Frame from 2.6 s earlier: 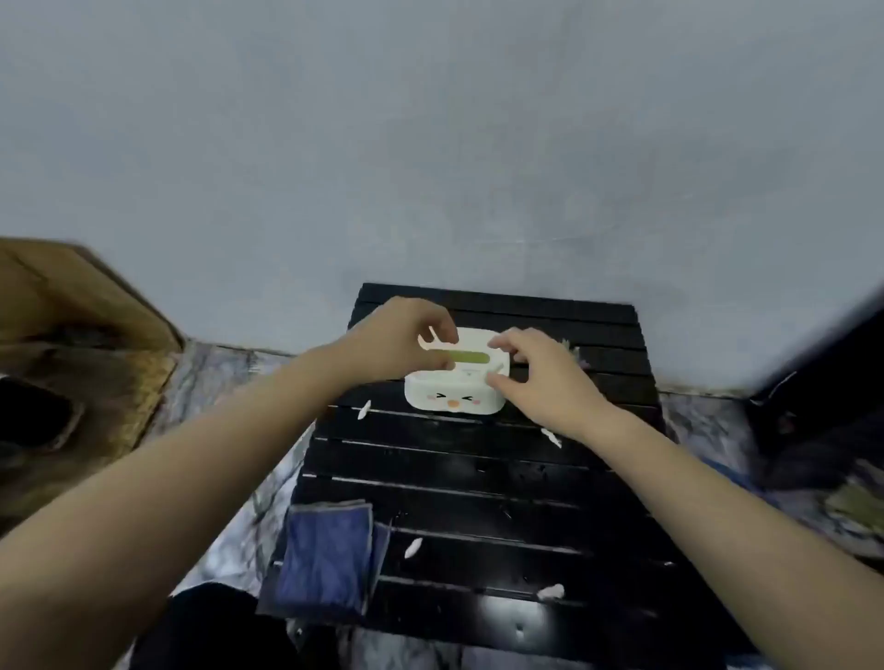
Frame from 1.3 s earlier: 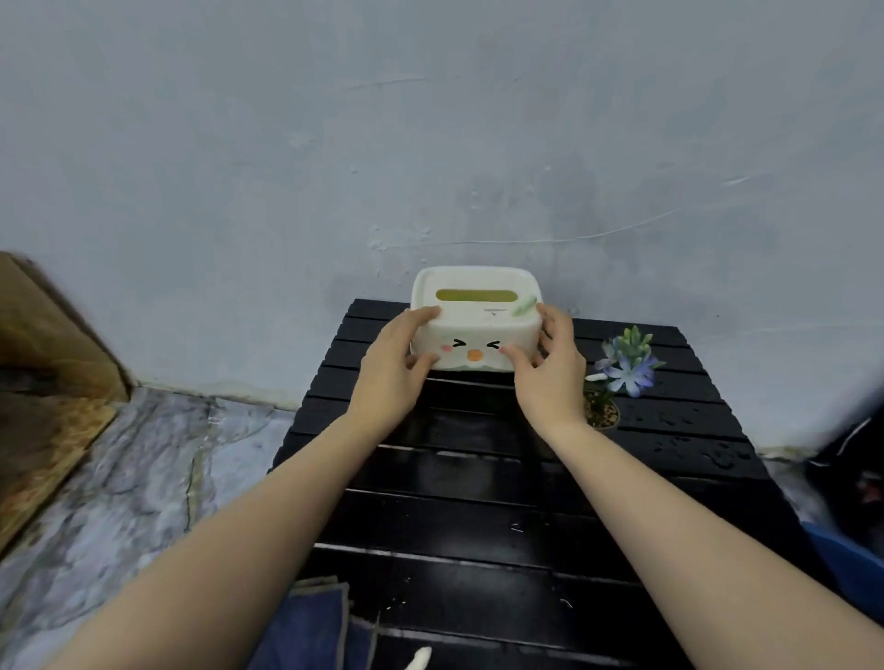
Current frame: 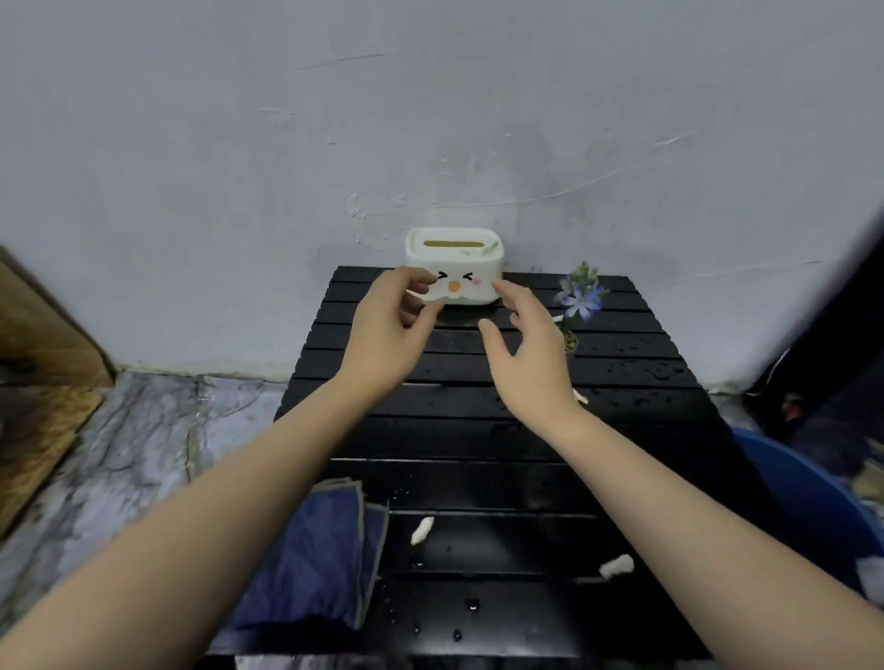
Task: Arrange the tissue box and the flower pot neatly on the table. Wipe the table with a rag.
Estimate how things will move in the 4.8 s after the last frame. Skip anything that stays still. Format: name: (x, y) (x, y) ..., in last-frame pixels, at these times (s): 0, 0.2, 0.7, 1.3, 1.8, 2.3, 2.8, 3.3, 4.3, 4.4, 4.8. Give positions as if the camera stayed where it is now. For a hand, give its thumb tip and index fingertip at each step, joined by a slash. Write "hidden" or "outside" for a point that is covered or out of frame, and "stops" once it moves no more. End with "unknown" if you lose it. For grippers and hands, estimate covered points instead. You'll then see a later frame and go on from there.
small gray pot with blue flower: (573, 318) (573, 318) (573, 318) (543, 259) stops
blue rag: (315, 564) (315, 564) (315, 564) (315, 564) (315, 564) (315, 564) (323, 515) (452, 489) (414, 377) (469, 379) (437, 336)
twisted white paper scrap: (421, 531) (421, 531) (421, 531) (421, 531) (421, 531) (421, 531) (421, 531) (503, 524) stops
left hand: (436, 302)/(433, 280) (452, 345)/(452, 329) (504, 387)/(502, 354) (502, 339)/(496, 322) (499, 339)/(491, 328) (462, 347)/(455, 341) (355, 550)/(307, 480) (486, 515)/(463, 463) (439, 373)/(430, 377) (493, 376)/(483, 373) (423, 312)/(444, 328)
right hand: (485, 321)/(492, 280) (520, 384)/(517, 352) (538, 359)/(539, 320) (529, 291)/(526, 274) (521, 294)/(520, 271) (500, 383)/(496, 352) (488, 515)/(495, 461) (527, 489)/(523, 450) (527, 455)/(525, 417) stops

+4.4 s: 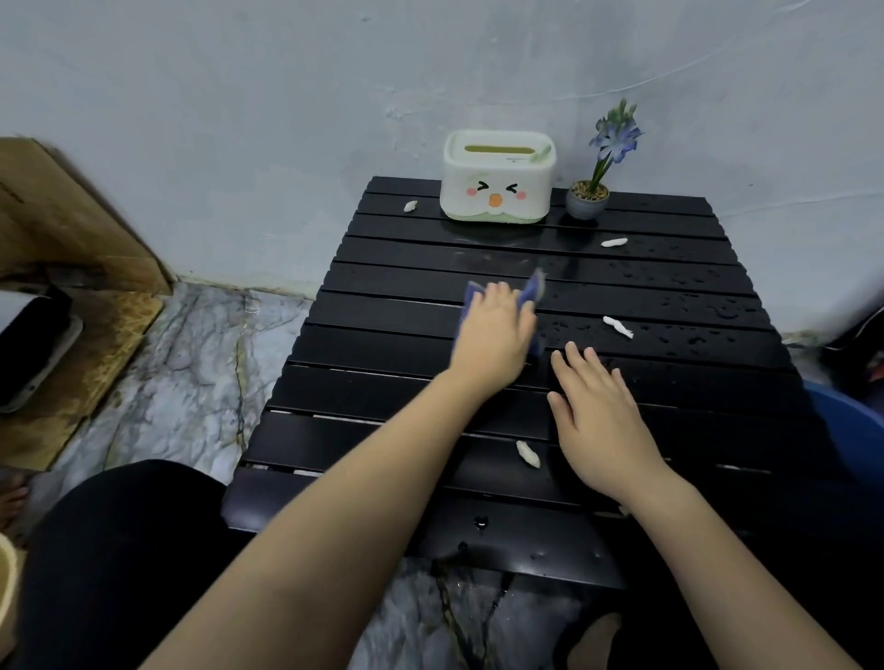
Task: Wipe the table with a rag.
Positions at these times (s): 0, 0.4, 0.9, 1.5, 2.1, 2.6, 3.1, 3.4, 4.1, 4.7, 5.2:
blue rag: (503, 307) (472, 257) (395, 268) (529, 253) (451, 330) (538, 337) (368, 427) (527, 452) (454, 423) (628, 500) (798, 449)
twisted white paper scrap: (528, 453) (528, 453) (528, 453) (528, 453) (528, 453) (528, 453) (528, 453) (528, 453) (528, 453) (645, 454) hidden
thick white paper scrap: (645, 507) (645, 507) (645, 507) (645, 507) (645, 507) (645, 507) (645, 507) (645, 507) (645, 507) (691, 501) hidden
left hand: (527, 302)/(517, 299) (455, 226)/(476, 244) (422, 263)/(407, 265) (524, 230)/(541, 255) (458, 353)/(442, 313) (532, 351)/(548, 342) (385, 462)/(365, 406) (548, 485)/(504, 431) (474, 436)/(481, 438) (655, 546)/(607, 471) (803, 468)/(794, 407)
right hand: (555, 389)/(556, 348) (555, 391)/(557, 348) (556, 389)/(555, 350) (560, 395)/(555, 353) (558, 396)/(560, 353) (667, 414)/(669, 376) (763, 488)/(779, 440) (764, 497)/(775, 448) (798, 528)/(838, 483) (805, 538)/(874, 509) (815, 540)/(874, 516)

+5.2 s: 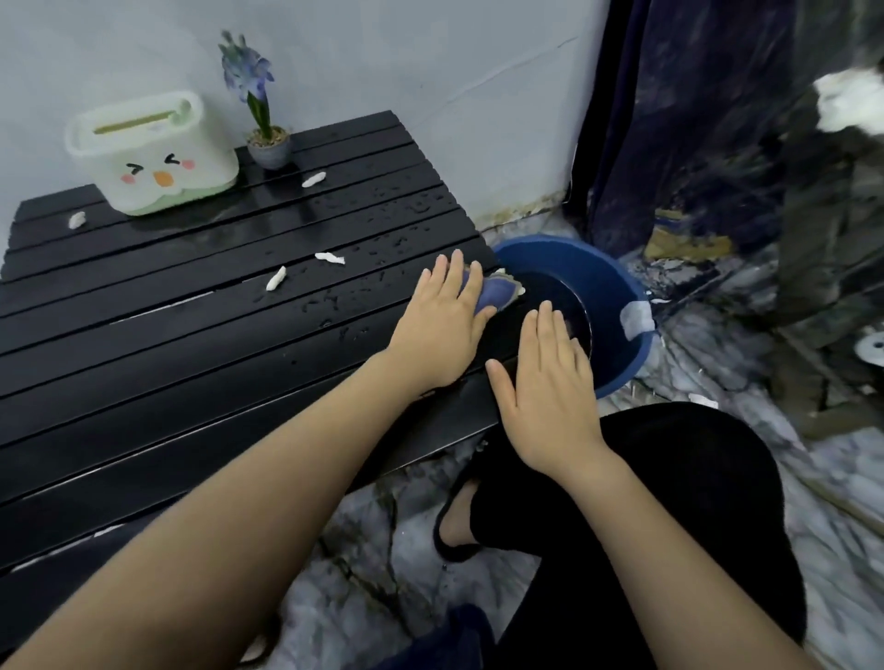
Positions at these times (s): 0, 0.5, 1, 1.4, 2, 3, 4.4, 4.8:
blue rag: (486, 294) (436, 249) (146, 318) (334, 249) (483, 199) (293, 322) (217, 355) (443, 290)
left hand: (487, 307)/(473, 263) (436, 235)/(448, 247) (149, 326)/(114, 317) (344, 255)/(310, 239) (485, 185)/(478, 197) (316, 337)/(262, 330) (214, 380)/(195, 356) (443, 303)/(417, 272)
right hand: (497, 358)/(539, 318) (489, 353)/(531, 304) (417, 330)/(456, 277) (418, 328)/(457, 278) (421, 335)/(457, 284) (469, 353)/(515, 302) stops

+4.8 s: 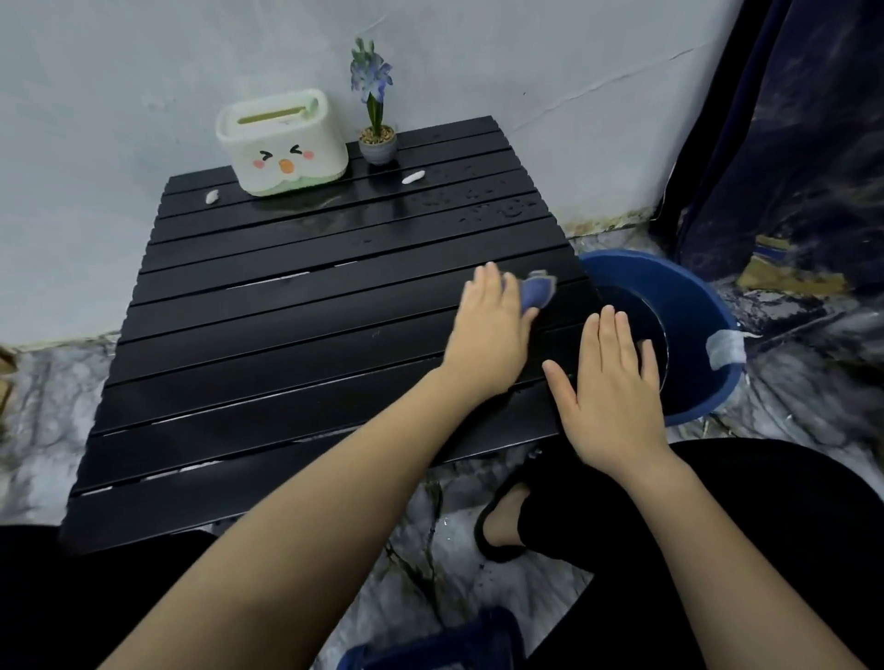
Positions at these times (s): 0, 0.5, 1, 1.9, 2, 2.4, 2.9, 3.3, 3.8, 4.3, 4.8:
blue rag: (529, 293) (347, 320) (488, 390) (581, 269) (523, 302) (535, 395) (642, 324) (400, 227) (398, 222) (588, 199) (497, 172)
left hand: (528, 305)/(505, 273) (345, 338)/(339, 304) (485, 418)/(475, 361) (584, 265)/(592, 272) (520, 306)/(531, 280) (523, 414)/(546, 362) (642, 331)/(644, 299) (401, 228)/(403, 218) (404, 225)/(375, 211) (586, 193)/(586, 198) (497, 175)/(479, 161)
right hand: (553, 361)/(600, 320) (585, 381)/(652, 336) (589, 383)/(662, 350) (591, 397)/(662, 348) (593, 404)/(664, 350) (594, 412)/(671, 357) (596, 408)/(667, 355) (506, 347)/(551, 285) (468, 306)/(498, 258) (468, 299)/(492, 258) (465, 308)/(497, 273)

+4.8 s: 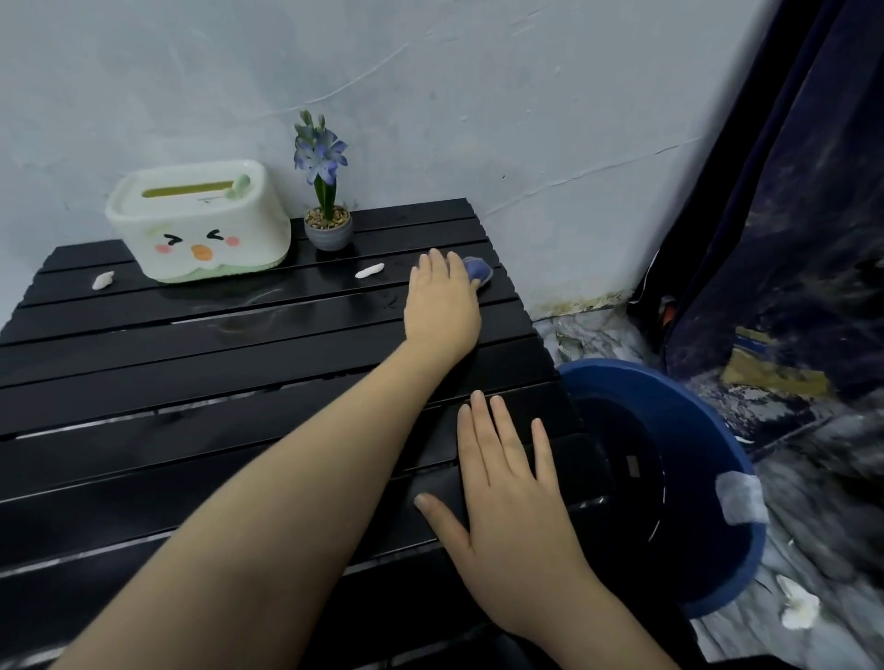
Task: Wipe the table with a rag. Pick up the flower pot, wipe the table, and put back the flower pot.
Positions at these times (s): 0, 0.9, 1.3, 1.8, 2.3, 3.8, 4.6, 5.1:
small gray pot with blue flower: (325, 193) (325, 193) (325, 193) (380, 125) (393, 99) (394, 97) (371, 187) (367, 186)
blue rag: (471, 272) (250, 264) (258, 299) (351, 250) (425, 244) (482, 280) (365, 278) (323, 306)
twisted white paper scrap: (369, 271) (369, 271) (369, 268) (369, 265) (450, 302) stops
left hand: (470, 277)/(449, 256) (240, 243)/(263, 274) (257, 307)/(243, 285) (334, 254)/(338, 251) (404, 249)/(414, 239) (474, 274)/(490, 270) (364, 288)/(373, 263) (329, 312)/(298, 265)
right hand: (422, 485)/(468, 416) (367, 331)/(389, 285) (310, 254)/(298, 215) (366, 190)/(354, 156) (379, 169)/(364, 133) (381, 167)/(364, 132) (366, 236)/(345, 198) (486, 415)/(541, 343)

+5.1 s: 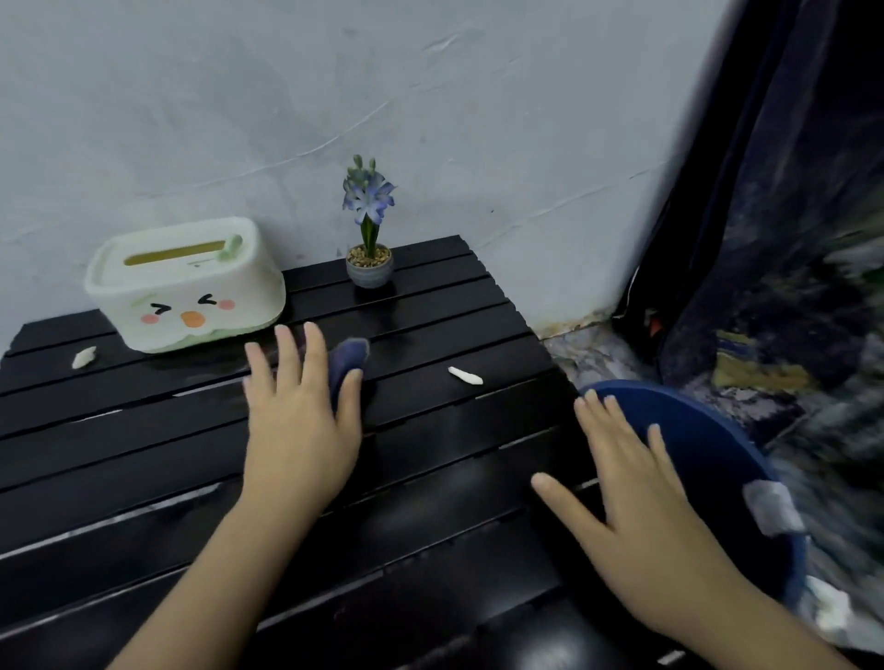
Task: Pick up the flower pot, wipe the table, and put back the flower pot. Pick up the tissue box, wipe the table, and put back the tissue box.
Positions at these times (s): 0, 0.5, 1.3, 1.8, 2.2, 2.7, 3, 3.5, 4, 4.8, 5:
white tissue box with cartoon face: (186, 285) (186, 285) (186, 285) (186, 285) (186, 285) (186, 285) (186, 285) (190, 285) (189, 232) (163, 183) (167, 188)
blue rag: (341, 363) (441, 346) (522, 331) (419, 480) (622, 427) (492, 375) (158, 392) outside (127, 328) (85, 327) (229, 301)
small white paper wad: (84, 358) (84, 358) (84, 358) (84, 358) (84, 358) (84, 358) (84, 358) (84, 358) (165, 353) (287, 385) (287, 385)
left hand: (350, 370)/(311, 323) (452, 359)/(417, 323) (531, 307)/(540, 332) (428, 511)/(417, 437) (630, 444)/(622, 392) (477, 331)/(501, 336) (110, 343)/(156, 332) outside (141, 325)/(146, 319) (104, 320)/(98, 327) (248, 293)/(244, 289)
right hand: (545, 467)/(579, 381) (546, 558)/(607, 496) (540, 564)/(600, 491) (572, 595)/(631, 497) (571, 587)/(630, 496) (526, 575)/(579, 459) (286, 430)/(326, 343) (191, 312)/(209, 215) (200, 254)/(232, 199) (184, 208)/(221, 148) (186, 211)/(223, 151)

